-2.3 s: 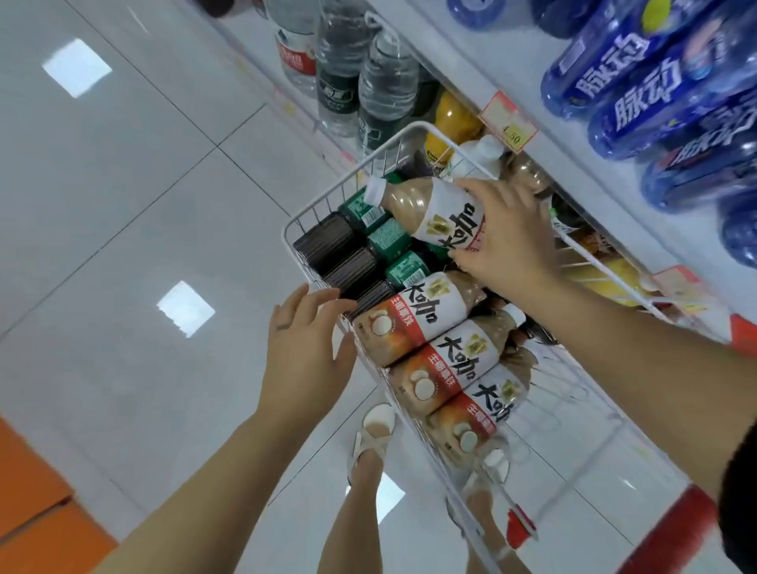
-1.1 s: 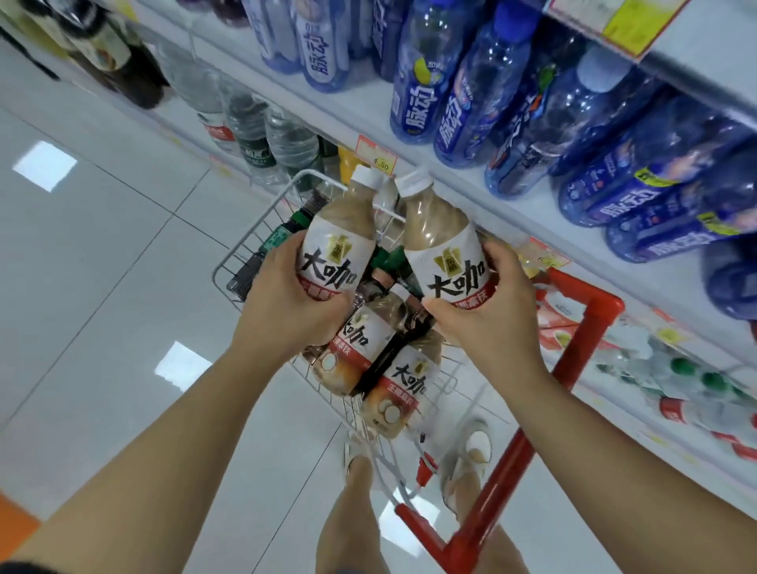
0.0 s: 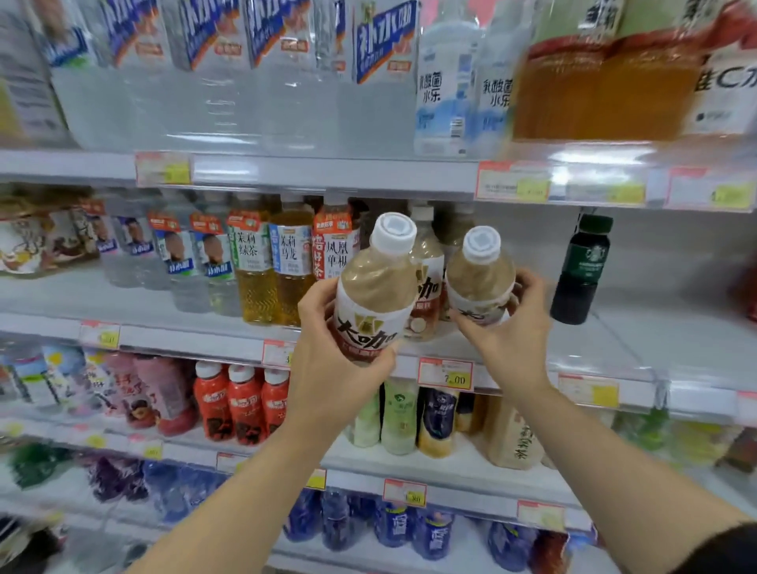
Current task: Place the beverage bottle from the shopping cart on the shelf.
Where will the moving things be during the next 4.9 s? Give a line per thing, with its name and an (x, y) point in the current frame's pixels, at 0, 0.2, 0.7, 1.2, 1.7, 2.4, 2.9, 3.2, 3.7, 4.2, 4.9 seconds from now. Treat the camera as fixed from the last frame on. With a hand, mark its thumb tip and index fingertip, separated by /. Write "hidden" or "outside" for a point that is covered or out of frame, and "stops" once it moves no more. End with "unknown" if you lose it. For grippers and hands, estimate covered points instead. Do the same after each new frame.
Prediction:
coconut latte bottle with white cap: (479, 282) (464, 280) (463, 280) (456, 276) stops
coconut latte bottle with white cap: (373, 293) (369, 293) (396, 287) (450, 288) (588, 274) (503, 264) (501, 255) stops
left hand: (396, 349)/(350, 281) (393, 347)/(346, 284) (418, 336)/(374, 282) (470, 339)/(425, 282) (595, 318)/(556, 261) (472, 311)/(436, 252) (478, 308)/(436, 256) (472, 310)/(436, 260) (468, 309)/(433, 261) (456, 324)/(433, 265) (446, 324)/(424, 268)
right hand: (448, 309)/(500, 269) (438, 309)/(481, 271) (453, 306)/(471, 264) (484, 299)/(503, 248) (557, 326)/(575, 274) (484, 291)/(505, 264) (496, 271)/(518, 253) (470, 289)/(468, 265) (474, 290)/(471, 262) (461, 303)/(473, 255) (480, 269)/(510, 238)

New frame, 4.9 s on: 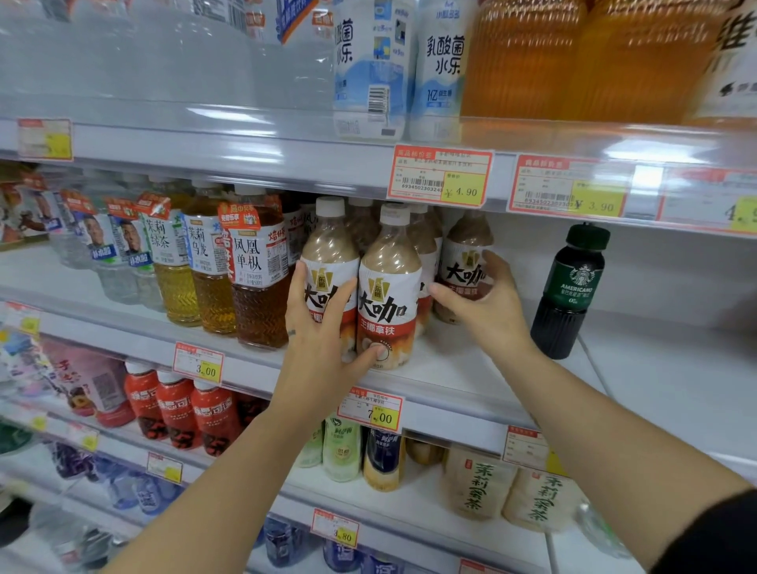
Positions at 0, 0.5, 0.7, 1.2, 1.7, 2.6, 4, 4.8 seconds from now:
coconut latte bottle with white cap: hidden hidden hidden hidden outside outside outside (225, 376)
coconut latte bottle with white cap: hidden hidden hidden outside outside outside outside (357, 362)
left hand: (378, 349)/(355, 279) (380, 350)/(356, 280) (381, 347)/(354, 279) (199, 540)/(212, 496) outside outside outside (281, 468)/(202, 365)
right hand: (427, 286)/(478, 249) (459, 294)/(485, 271) (455, 295)/(490, 266) (247, 546)/(245, 526) outside outside outside (310, 422)/(385, 349)

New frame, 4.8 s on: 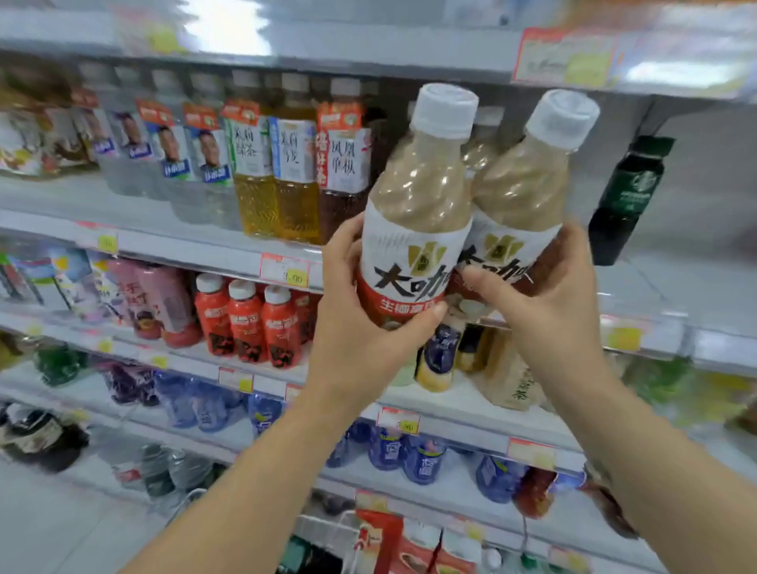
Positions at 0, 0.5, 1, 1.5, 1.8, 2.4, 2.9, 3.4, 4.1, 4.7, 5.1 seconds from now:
coconut latte bottle with white cap: (414, 219) (521, 197) (496, 194) (588, 181) (607, 182) (555, 201) (558, 194) (555, 194) (546, 196) hidden hidden
coconut latte bottle with white cap: (515, 213) (577, 192) (536, 191) (560, 162) (580, 137) hidden hidden hidden hidden hidden hidden
left hand: (439, 309)/(379, 218) (535, 267)/(488, 187) (511, 262)/(465, 190) (596, 246)/(556, 167) (608, 243)/(567, 173) (527, 241)/(474, 164) (526, 243)/(481, 163) (501, 226)/(459, 162) (479, 244)/(460, 179) (259, 485)/(268, 467) outside
right hand: (460, 274)/(518, 215) (553, 221)/(582, 175) (519, 213)/(542, 187) (598, 222)/(586, 177) (587, 225)/(598, 172) (528, 243)/(557, 186) (538, 221)/(574, 167) (532, 230)/(569, 162) (530, 244)/(557, 175) (322, 473)/(317, 458) outside/(290, 538)

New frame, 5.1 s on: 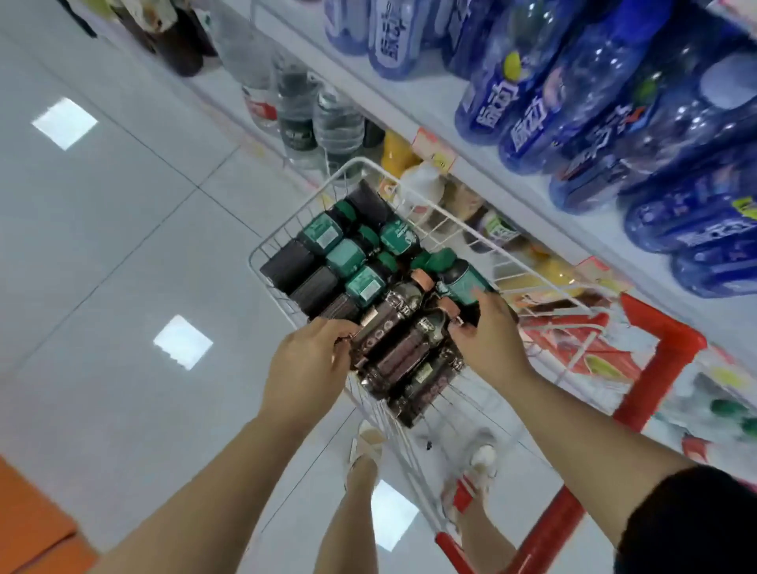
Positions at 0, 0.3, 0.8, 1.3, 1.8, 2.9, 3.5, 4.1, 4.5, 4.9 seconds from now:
Starbucks Americano bottle with green cap: (468, 289) (460, 288) (461, 292) (460, 292) (311, 304) (235, 326) (251, 301) hidden hidden hidden
Starbucks Americano bottle with green cap: (307, 246) (307, 246) (307, 246) (307, 246) (307, 246) (303, 249) (336, 216) hidden hidden hidden
left hand: (345, 344)/(356, 328) (331, 358)/(345, 344) (333, 351)/(349, 337) (344, 350)/(356, 343) (333, 302)/(312, 276) (241, 317)/(229, 295) (260, 289)/(244, 263) unknown
right hand: (451, 319)/(473, 285) (450, 302)/(478, 274) (461, 311)/(473, 275) (464, 315)/(478, 279) (323, 337)/(328, 285) (307, 216)/(333, 223) (311, 213)/(338, 196) unknown

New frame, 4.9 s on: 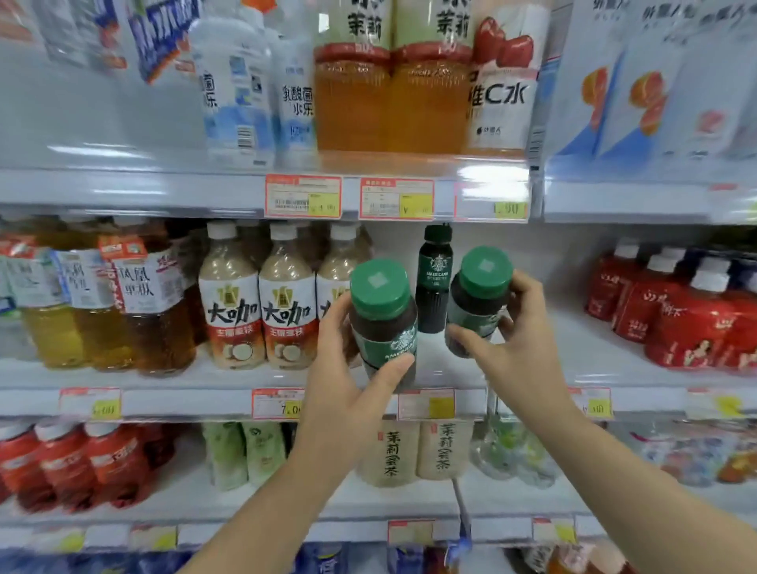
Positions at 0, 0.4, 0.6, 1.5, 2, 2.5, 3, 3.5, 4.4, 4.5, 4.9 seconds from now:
Starbucks Americano bottle with green cap: (384, 327) (428, 301) (427, 298) (408, 283) (411, 276) (411, 275) (413, 274) (411, 243) stops
Starbucks Americano bottle with green cap: (477, 303) (467, 299) (466, 297) (449, 292) (447, 290) (450, 289) (449, 288) (451, 261) stops
left hand: (412, 354)/(368, 289) (443, 314)/(421, 263) (440, 298)/(420, 259) (415, 305)/(393, 271) (412, 300)/(391, 268) (413, 296)/(392, 263) (418, 300)/(399, 267) (337, 393)/(354, 376) outside outside outside
right hand: (445, 329)/(488, 272) (440, 309)/(472, 269) (447, 313)/(469, 277) (439, 322)/(451, 287) (436, 319)/(448, 273) (439, 318)/(451, 273) (439, 315)/(450, 278) (396, 357)/(396, 337) outside outside outside

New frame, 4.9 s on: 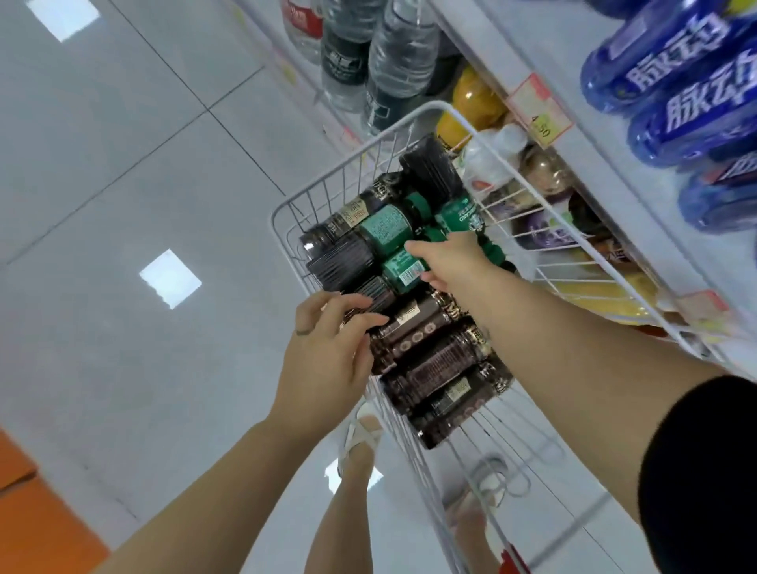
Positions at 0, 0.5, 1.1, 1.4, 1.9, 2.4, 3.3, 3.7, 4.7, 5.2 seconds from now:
Starbucks Americano bottle with green cap: (394, 279) (434, 276) (597, 293) (559, 272) (589, 286) hidden hidden hidden hidden hidden
Starbucks Americano bottle with green cap: (370, 241) (370, 241) (412, 253) (457, 312) (494, 300) hidden hidden hidden hidden hidden
left hand: (363, 336)/(378, 317) (355, 273)/(372, 249) (413, 285)/(399, 231) (471, 327)/(448, 279) (496, 315)/(486, 267) unknown
right hand: (404, 242)/(448, 237) (430, 263)/(470, 242) (553, 294)/(613, 260) (514, 256)/(558, 236) (535, 283)/(562, 241) unknown

